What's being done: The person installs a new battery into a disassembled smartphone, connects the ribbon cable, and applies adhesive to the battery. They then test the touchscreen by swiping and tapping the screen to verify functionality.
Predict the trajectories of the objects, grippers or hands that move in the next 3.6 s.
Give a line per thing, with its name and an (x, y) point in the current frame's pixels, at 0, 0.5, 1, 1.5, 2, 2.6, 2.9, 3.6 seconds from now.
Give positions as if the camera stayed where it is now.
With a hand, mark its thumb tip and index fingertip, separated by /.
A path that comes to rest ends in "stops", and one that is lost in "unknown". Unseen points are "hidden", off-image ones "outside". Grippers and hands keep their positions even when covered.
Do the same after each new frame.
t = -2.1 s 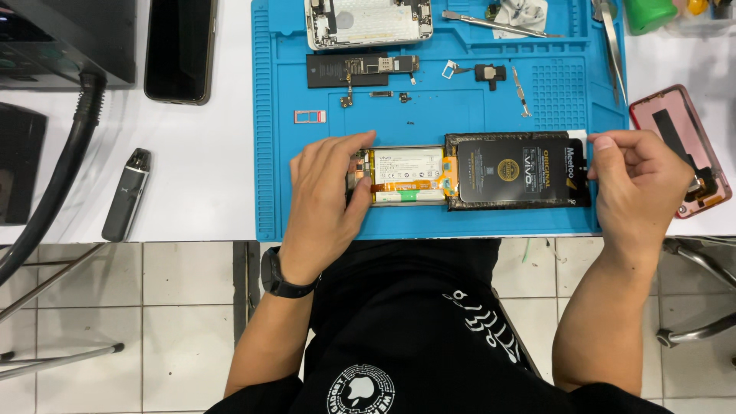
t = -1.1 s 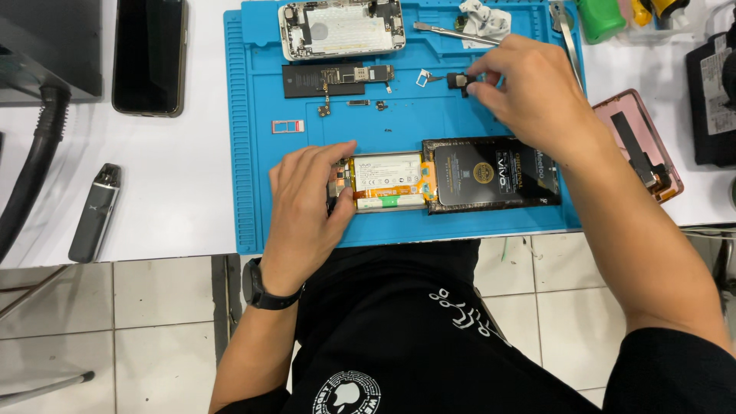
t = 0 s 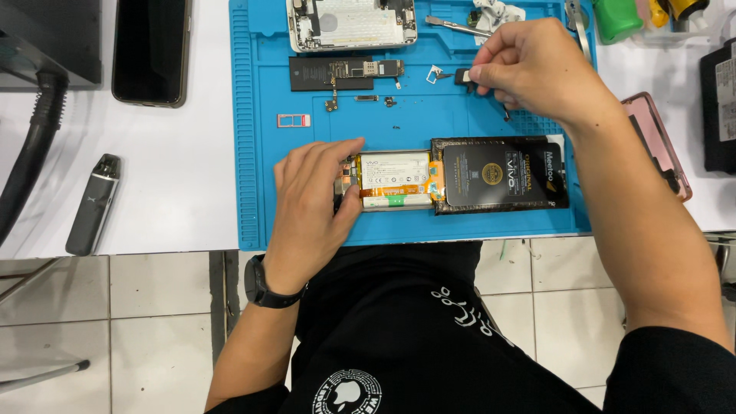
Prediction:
small black speaker module: (467, 77) (441, 76) (446, 77) stops
right hand: (473, 71)/(480, 76) (444, 75)/(451, 72) (466, 68)/(468, 68) (587, 77)/(582, 85) (582, 84)/(576, 92) (584, 86)/(579, 93) (585, 87)/(579, 93) (572, 87)/(566, 93)

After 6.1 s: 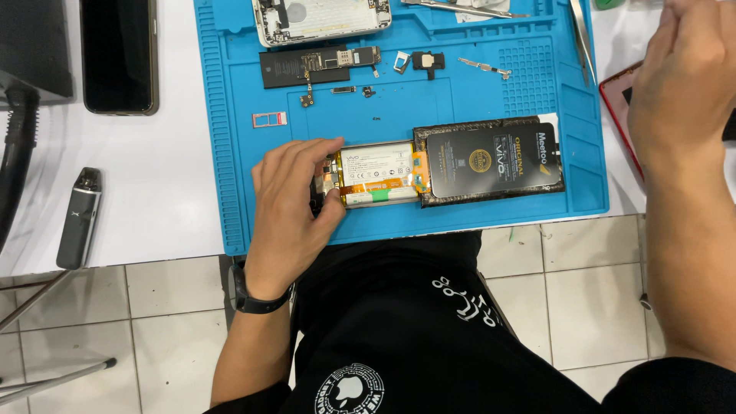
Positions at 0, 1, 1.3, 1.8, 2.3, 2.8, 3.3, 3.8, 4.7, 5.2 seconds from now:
yellow T-7000 glue tube: hidden (424, 258) (428, 276) (432, 274) (423, 266) (452, 246) (414, 232) (395, 234) (403, 262) (413, 256)
white glue tube cap: hidden (398, 215) (406, 222) (397, 248) (381, 242) (343, 242) (401, 247) (381, 237) (417, 270) (415, 277)
crumpled white tissue: (483, 8) (483, 8) (483, 8) (483, 8) (483, 8) (483, 8) (483, 8) (469, 61) (429, 214) (497, 215)
left hand: (332, 194)/(339, 143) (435, 274)/(431, 224) (425, 266)/(432, 220) (418, 253)/(405, 250) (416, 248)/(401, 237) (351, 244)/(377, 262) (409, 254)/(434, 271) (391, 242)/(412, 263) (428, 279)/(432, 291) (428, 287)/(437, 292)
right hand: (677, 16)/(668, 11) (460, 267)/(455, 232) (439, 294)/(413, 275) (423, 287)/(411, 275) (410, 276)/(413, 243) (445, 270)/(438, 240) (500, 97)/(502, 107) unknown

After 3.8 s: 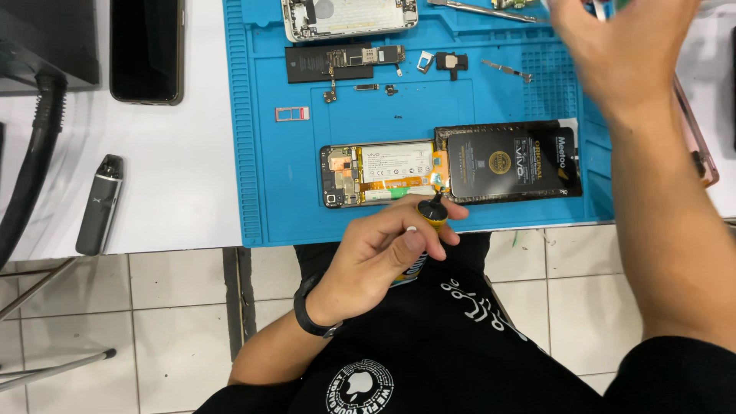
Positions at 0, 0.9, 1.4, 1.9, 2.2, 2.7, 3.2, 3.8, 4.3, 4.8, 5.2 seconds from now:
yellow T-7000 glue tube: (424, 228) (429, 257) (442, 251) (426, 230) (434, 256) (428, 265) stops
white glue tube cap: (411, 230) (443, 265) (444, 271) (409, 230) (381, 206) (388, 193) (395, 204) (396, 205) (396, 209) (396, 208) (390, 202)
crumpled white tissue: (496, 77) (461, 209) (530, 214) (467, 261) (471, 268) (463, 270) (465, 269) (466, 268) (467, 269) stops
left hand: (422, 235)/(439, 257) (456, 273)/(457, 286) (459, 280)/(465, 287) (416, 239)/(449, 247) (380, 203)/(421, 210) (378, 183)/(421, 192) (381, 189)/(421, 201) (381, 190)/(420, 202) (384, 195)/(421, 204) (383, 193)/(425, 203) (404, 203)/(437, 217)

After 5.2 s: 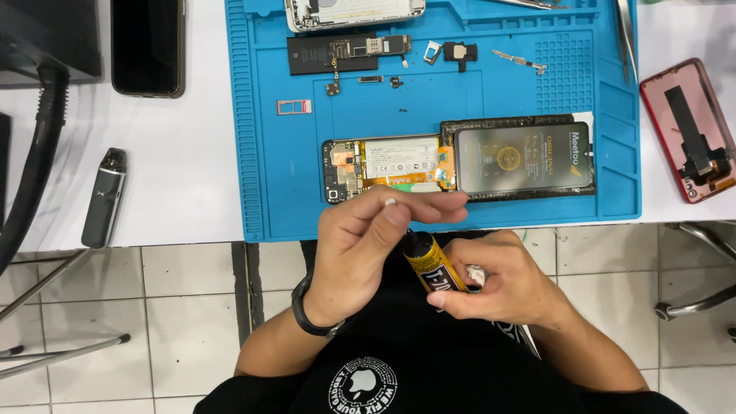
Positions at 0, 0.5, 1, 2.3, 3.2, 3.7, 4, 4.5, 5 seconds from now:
yellow T-7000 glue tube: (435, 269) (439, 250) (227, 161) (197, 166) stops
white glue tube cap: (391, 204) (424, 209) (216, 93) (198, 94) stops
crumpled white tissue: (475, 275) (480, 267) hidden hidden (553, 216) (547, 215) (545, 215) (562, 215) (630, 220)
left hand: (404, 207)/(440, 220) (455, 262)/(463, 205) (247, 148)/(206, 117) (464, 216)/(471, 119) (470, 205)/(467, 130) (472, 205)/(467, 128) (471, 205)/(467, 130) (471, 206)/(466, 131) (452, 218)/(467, 122)
right hand: (429, 296)/(476, 285) (431, 285)/(474, 279) (594, 224)/(543, 209) (688, 65)/(645, 75) (518, 199)/(521, 162) (508, 202)/(513, 161) (507, 203)/(514, 159) (521, 199)/(537, 149) (600, 191)/(610, 163)

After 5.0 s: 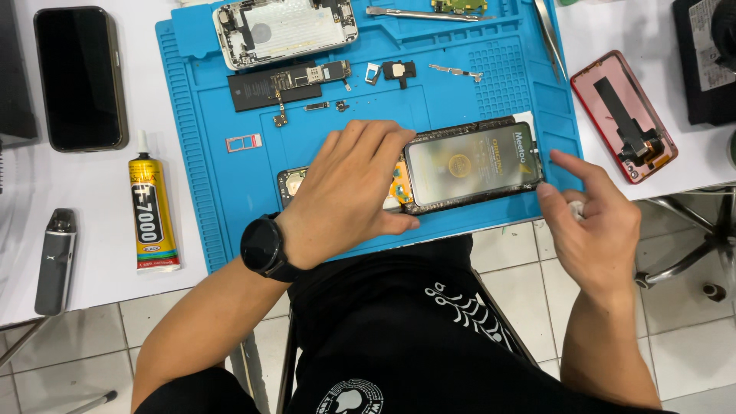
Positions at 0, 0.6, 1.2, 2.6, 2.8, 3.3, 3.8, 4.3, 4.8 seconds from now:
crumpled white tissue: (576, 209) (570, 208) (545, 232) (536, 224) (524, 234) (480, 209) (544, 235) (513, 230) (487, 215)
left hand: (413, 229)/(410, 137) (420, 232)/(415, 136) (425, 209)/(414, 144) stops
right hand: (545, 185)/(551, 157) (542, 189)/(542, 160) (519, 209)/(527, 179) (505, 200)/(514, 175) (493, 211)/(494, 187) (435, 207)/(460, 154) (508, 213)/(516, 197) (481, 208)/(481, 185) (452, 204)/(459, 169)

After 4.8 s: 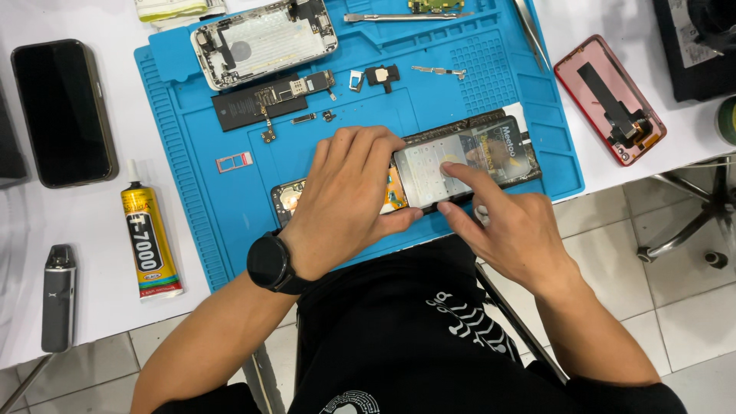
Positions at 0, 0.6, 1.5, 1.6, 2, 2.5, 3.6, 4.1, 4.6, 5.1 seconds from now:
crumpled white tissue: (482, 212) (521, 205) (492, 218) (491, 216) (503, 222) (491, 217) (495, 219) (493, 215) (489, 208) (492, 207)
right hand: (447, 204)/(450, 169) (479, 189)/(512, 139) (455, 207)/(457, 175) (454, 206)/(456, 175) (464, 211)/(465, 190) (454, 207)/(457, 175) (456, 209)/(459, 184) (453, 208)/(459, 177) (451, 208)/(454, 160) (452, 208)/(457, 155)

